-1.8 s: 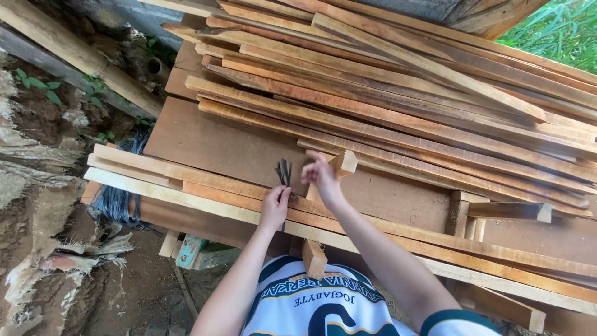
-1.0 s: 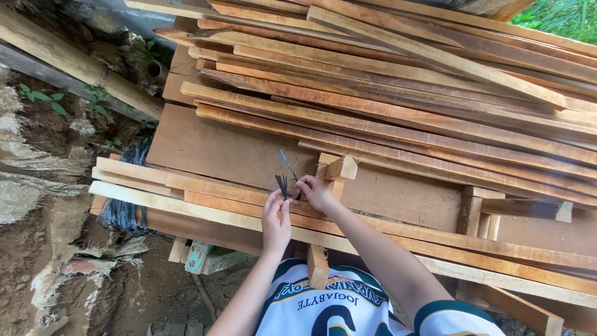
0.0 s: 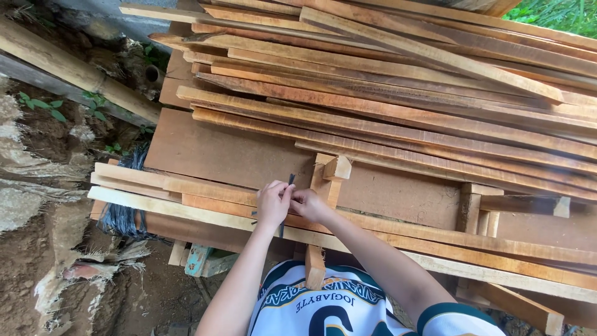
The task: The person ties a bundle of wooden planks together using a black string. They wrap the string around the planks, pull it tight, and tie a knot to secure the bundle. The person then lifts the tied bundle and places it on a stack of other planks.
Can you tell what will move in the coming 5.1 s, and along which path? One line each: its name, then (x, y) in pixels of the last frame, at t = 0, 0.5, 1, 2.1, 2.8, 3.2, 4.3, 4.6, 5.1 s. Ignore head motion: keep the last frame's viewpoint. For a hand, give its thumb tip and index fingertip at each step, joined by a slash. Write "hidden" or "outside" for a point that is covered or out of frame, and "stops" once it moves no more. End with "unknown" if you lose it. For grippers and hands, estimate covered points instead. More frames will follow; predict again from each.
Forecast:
black plastic string: (289, 189) (289, 202) (288, 200) (286, 205) (288, 199) (287, 195) (293, 181) (288, 182) (287, 199)
left hand: (294, 186)/(292, 189) (281, 201)/(284, 201) (289, 201)/(287, 201) (290, 200)/(289, 199) (288, 198)/(287, 199) (286, 199)/(288, 199) (294, 186)/(297, 185) (287, 184)/(290, 184) (295, 183)/(294, 181)
right hand: (288, 204)/(286, 205) (293, 190)/(292, 196) (290, 190)/(292, 190) (298, 202)/(293, 203) (297, 199)/(302, 187) (295, 198)/(294, 197) (294, 178)/(292, 179) (296, 201)/(289, 194) (290, 201)/(286, 201)

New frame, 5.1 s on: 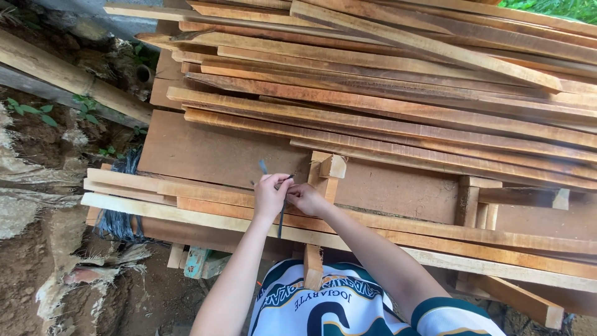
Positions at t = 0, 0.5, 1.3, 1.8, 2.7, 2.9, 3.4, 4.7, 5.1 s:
left hand: (291, 181)/(290, 180) (293, 175)/(293, 173) (283, 195)/(287, 189) (288, 198)/(286, 198) (287, 197)/(287, 197) (287, 199)/(288, 198) (285, 197)/(284, 199) (283, 196)/(284, 194) (283, 194)/(284, 200)
right hand: (286, 199)/(282, 200) (290, 193)/(290, 202) (289, 186)/(287, 197) (288, 185)/(288, 190) (290, 199)/(283, 192) (288, 198)/(283, 198) (293, 197)/(287, 195) (288, 200)/(286, 194) (290, 193)/(287, 194)

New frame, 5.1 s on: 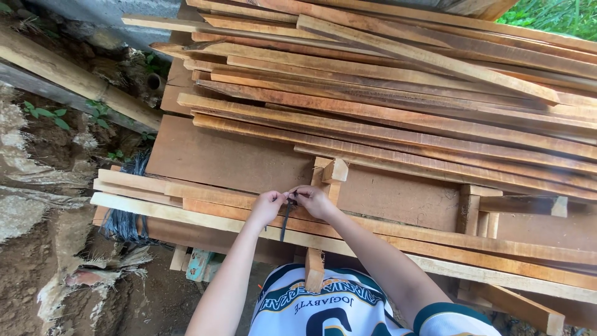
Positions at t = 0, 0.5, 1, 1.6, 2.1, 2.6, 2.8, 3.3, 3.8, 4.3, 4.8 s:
left hand: (284, 198)/(286, 204) (288, 199)/(289, 215) (286, 216)/(284, 232) (288, 215)/(291, 228) (289, 190)/(297, 201) (287, 216)/(287, 234) (287, 216)/(285, 236) (287, 216)/(284, 235) (285, 214)/(285, 232) (286, 216)/(290, 232) (288, 216)/(287, 235)
right hand: (292, 197)/(288, 198) (291, 180)/(288, 190) (291, 184)/(289, 192) (294, 179)/(290, 186) (291, 180)/(290, 188) (287, 187)/(286, 195) (288, 189)/(286, 197) (293, 181)/(287, 188) (292, 182)/(287, 188) (295, 191)/(297, 195) (292, 180)/(287, 188)

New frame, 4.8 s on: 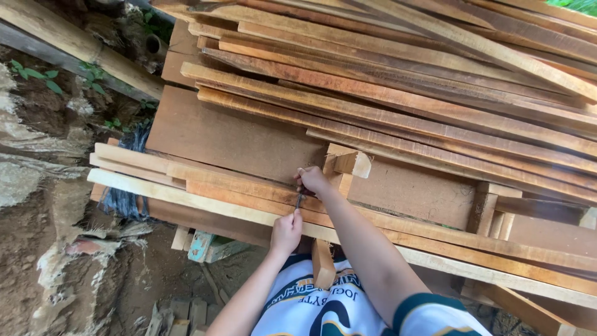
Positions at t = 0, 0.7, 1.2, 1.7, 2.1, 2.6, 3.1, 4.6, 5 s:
left hand: (298, 210)/(296, 229) (297, 209)/(294, 228) (296, 209)/(296, 227) (296, 210)/(297, 228) (300, 211)/(303, 226) (275, 181)/(279, 184) (300, 160)/(293, 156) (291, 184)/(285, 179) (287, 194)/(288, 193)
right hand: (300, 169)/(295, 177) (298, 195)/(300, 192) (297, 193)/(300, 190) (299, 181)/(298, 185) (296, 181)/(295, 189) (294, 180)/(299, 175) (296, 179)/(296, 183) stops

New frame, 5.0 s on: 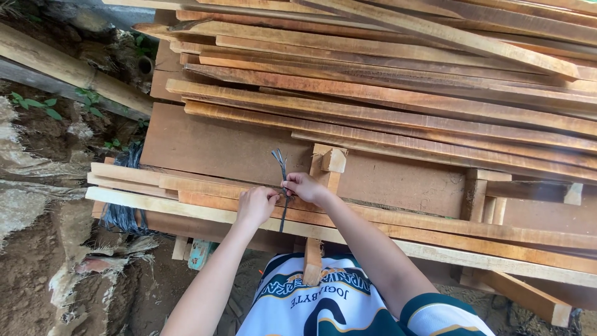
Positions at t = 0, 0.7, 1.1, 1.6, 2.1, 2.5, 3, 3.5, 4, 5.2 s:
left hand: (275, 197)/(277, 196) (281, 190)/(280, 191) (280, 189)/(280, 189) (282, 191)/(281, 191) (282, 192)/(281, 191) (282, 191)/(280, 191) (282, 191)/(280, 191) (282, 191)/(281, 191) (283, 191)/(282, 190) (268, 183)/(269, 184)
right hand: (284, 183)/(285, 186) (285, 188)/(289, 177) (286, 189)/(281, 187) (290, 190)/(289, 190) (288, 189)/(286, 186) (288, 187)/(282, 183) (286, 187)/(282, 188) (291, 192)/(291, 193) (289, 192)/(290, 193) (295, 203)/(301, 201)

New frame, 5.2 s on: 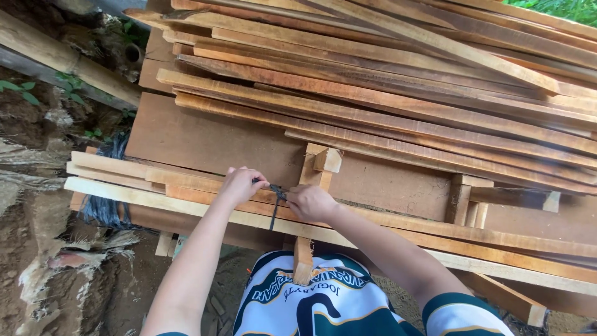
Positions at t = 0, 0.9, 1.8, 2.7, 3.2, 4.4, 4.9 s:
bundle of long wooden planks: (330, 223) (330, 223) (330, 223) (331, 218) (333, 216) (333, 211) (324, 212)
left hand: (263, 184)/(264, 185) (284, 186)/(276, 184) (282, 193)/(279, 192) (268, 231)/(273, 187) (255, 220)/(272, 185) (256, 213)/(264, 183) (260, 218)/(261, 188)
right hand: (290, 205)/(296, 203) (283, 163)/(280, 171) (276, 165)/(275, 171) (320, 243)/(316, 194) (317, 243)/(316, 194) (320, 244)/(327, 196) (292, 204)/(300, 180)

